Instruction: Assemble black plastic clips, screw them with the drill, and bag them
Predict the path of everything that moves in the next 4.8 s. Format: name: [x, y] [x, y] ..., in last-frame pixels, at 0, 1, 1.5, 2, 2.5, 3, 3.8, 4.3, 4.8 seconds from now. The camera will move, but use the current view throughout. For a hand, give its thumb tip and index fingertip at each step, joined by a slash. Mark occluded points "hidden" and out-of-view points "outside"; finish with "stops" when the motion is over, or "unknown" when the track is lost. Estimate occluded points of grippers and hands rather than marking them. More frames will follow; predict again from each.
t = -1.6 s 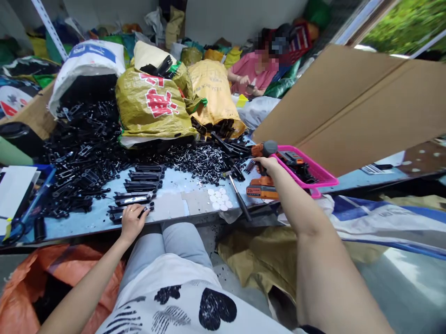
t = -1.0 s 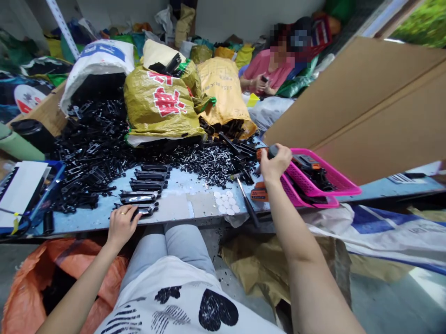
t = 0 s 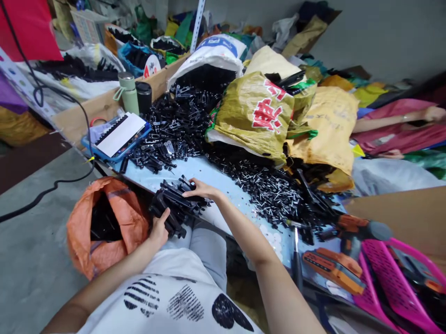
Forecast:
bunch of assembled black clips: [178, 204] [120, 221] hidden hidden hidden hidden hidden hidden hidden
small black plastic lever: hidden hidden hidden hidden [181, 132] [196, 198] [195, 196] [208, 200] [219, 197]
flat black plastic clip body: hidden hidden hidden hidden [257, 165] [244, 189] [225, 217] [219, 213] [219, 211]
left hand: [169, 206]/[167, 203] [111, 223]/[103, 204] [170, 201]/[171, 191] [181, 127]/[178, 125] [188, 133]/[185, 132] [201, 199]/[202, 193] [202, 195]/[204, 190] [217, 202]/[220, 194] [222, 198]/[227, 192]
right hand: [184, 194]/[188, 181] [128, 217]/[137, 214] [183, 231]/[179, 217] [209, 218]/[204, 218] [259, 164]/[258, 160] [244, 170]/[242, 169] [233, 219]/[236, 211] [226, 204]/[221, 192] [221, 207]/[224, 192]

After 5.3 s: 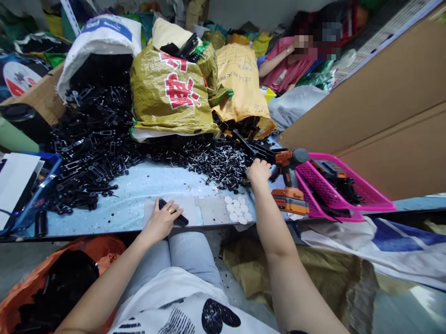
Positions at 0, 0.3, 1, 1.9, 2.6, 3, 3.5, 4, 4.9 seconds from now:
small black plastic lever: [162, 204] hidden hidden hidden [164, 215] [164, 215] [164, 215] [163, 215] hidden
flat black plastic clip body: [176, 214] [169, 207] [170, 206] [155, 213] [171, 203] [171, 203] [171, 203] [171, 203] [161, 206]
long black plastic clip arm: [251, 160] [251, 150] [198, 195] [189, 211] [194, 206] stops
small metal pin: hidden hidden hidden hidden hidden [189, 157] [180, 169] [186, 197] hidden
small black-headed pin: hidden hidden hidden hidden hidden [162, 166] [147, 189] [153, 196] hidden
left hand: [170, 217]/[184, 210] [165, 209]/[171, 197] [170, 209]/[173, 204] [180, 218]/[175, 208] [167, 163]/[170, 163] [161, 171]/[162, 168] [150, 183]/[151, 188] [156, 198]/[156, 199] [168, 214]/[169, 215]
right hand: [250, 167]/[254, 162] [254, 165]/[256, 156] [193, 201]/[197, 196] [186, 215]/[190, 210] [195, 168]/[196, 164] [190, 161]/[188, 157] [184, 171]/[181, 168] [189, 197]/[189, 198] [159, 212]/[152, 203]

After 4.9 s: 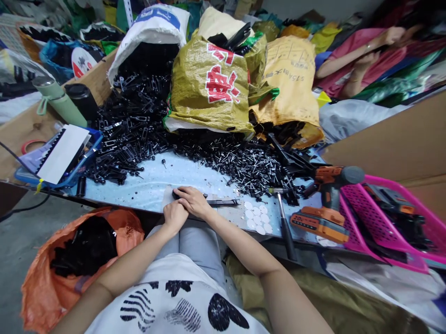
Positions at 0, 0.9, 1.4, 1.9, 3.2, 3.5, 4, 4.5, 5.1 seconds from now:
flat black plastic clip body: [178, 196] [192, 202] [186, 212] [203, 253] [186, 167] stops
long black plastic clip arm: [222, 202] [210, 208] [208, 215] [218, 253] [185, 172] stops
small black plastic lever: hidden hidden hidden hidden [177, 187] [177, 190] [177, 190] [186, 187] [186, 187]
left hand: [185, 204]/[185, 206] [195, 197]/[186, 199] [192, 206]/[180, 208] [201, 247]/[211, 220] [171, 188]/[173, 181] [170, 195]/[168, 185] [185, 190]/[180, 185] [186, 188]/[190, 182] [185, 190]/[187, 180]
right hand: [178, 200]/[173, 190] [210, 209]/[221, 207] [211, 222]/[223, 217] [211, 209]/[194, 197] [204, 202]/[206, 189] [194, 192]/[193, 181] [197, 185]/[195, 179] [196, 186]/[192, 177] [195, 192]/[194, 178]

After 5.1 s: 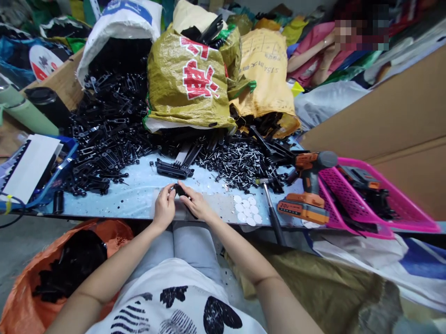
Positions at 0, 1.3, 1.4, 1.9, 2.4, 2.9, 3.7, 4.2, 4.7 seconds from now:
small black plastic lever: [174, 189] hidden hidden hidden [169, 213] stops
flat black plastic clip body: [183, 197] [168, 202] [167, 203] [169, 201] [178, 199] stops
long black plastic clip arm: hidden [196, 208] [196, 208] [196, 203] [206, 205] stops
small black-headed pin: hidden hidden hidden hidden [151, 172] [164, 197] stops
small metal pin: hidden hidden hidden hidden hidden hidden [212, 162] [209, 176] [207, 178]
left hand: [173, 193]/[175, 182] [191, 215]/[187, 198] [190, 214]/[186, 198] [192, 205]/[188, 193] [156, 174]/[155, 173] [165, 199]/[165, 196] stops
right hand: [183, 194]/[181, 179] [198, 211]/[202, 207] [199, 211]/[202, 206] [200, 207]/[204, 202] [207, 166]/[207, 164] [207, 170]/[208, 166] [213, 165]/[210, 166] [210, 180]/[209, 176] [203, 179]/[204, 175]

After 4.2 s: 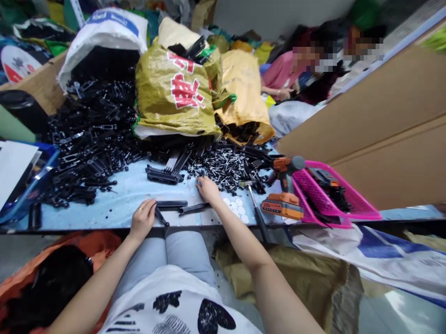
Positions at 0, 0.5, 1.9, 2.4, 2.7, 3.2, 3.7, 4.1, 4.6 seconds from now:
flat black plastic clip body: [171, 204] [170, 205] [167, 210] [172, 253] [197, 284] [158, 181] [159, 174] stops
long black plastic clip arm: [195, 208] [195, 208] [190, 211] [194, 254] [213, 284] [162, 184] [161, 179] stops
small black plastic lever: hidden hidden hidden hidden hidden hidden [84, 166] [150, 187] [148, 192]
flat black plastic clip body: hidden hidden hidden hidden hidden [160, 155] [172, 190] [198, 193] [185, 203]
left hand: [154, 207]/[157, 201] [154, 207]/[157, 202] [180, 218]/[178, 202] [169, 232]/[164, 239] [175, 282]/[193, 249] [173, 186]/[176, 176] [106, 155]/[103, 158] [156, 188]/[154, 186] [153, 192]/[153, 182]
right hand: [199, 185]/[198, 181] [193, 183]/[193, 180] [191, 214]/[195, 202] [203, 258]/[205, 237] unknown

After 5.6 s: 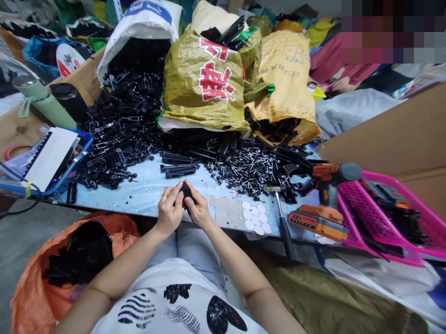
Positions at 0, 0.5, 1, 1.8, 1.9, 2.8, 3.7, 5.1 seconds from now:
small black plastic lever: [182, 188] hidden hidden hidden hidden [175, 213] hidden hidden
flat black plastic clip body: [187, 198] [191, 204] [186, 200] [176, 204] [175, 203] [187, 204] [189, 205] [177, 176]
long black plastic clip arm: hidden [245, 139] [263, 138] [199, 214] [199, 212] [207, 211] [205, 211] [177, 181]
left hand: [179, 193]/[182, 180] [184, 202]/[192, 190] [181, 202]/[187, 194] [197, 221]/[194, 203] [195, 217]/[194, 205] [187, 182]/[189, 177] [191, 213]/[190, 200] [126, 149]/[122, 149]
right hand: [187, 197]/[186, 179] [240, 147]/[242, 142] [257, 144]/[256, 144] [204, 218]/[209, 213] [205, 216]/[208, 211] [213, 191]/[212, 187] [205, 216]/[207, 201] [199, 160]/[200, 151]

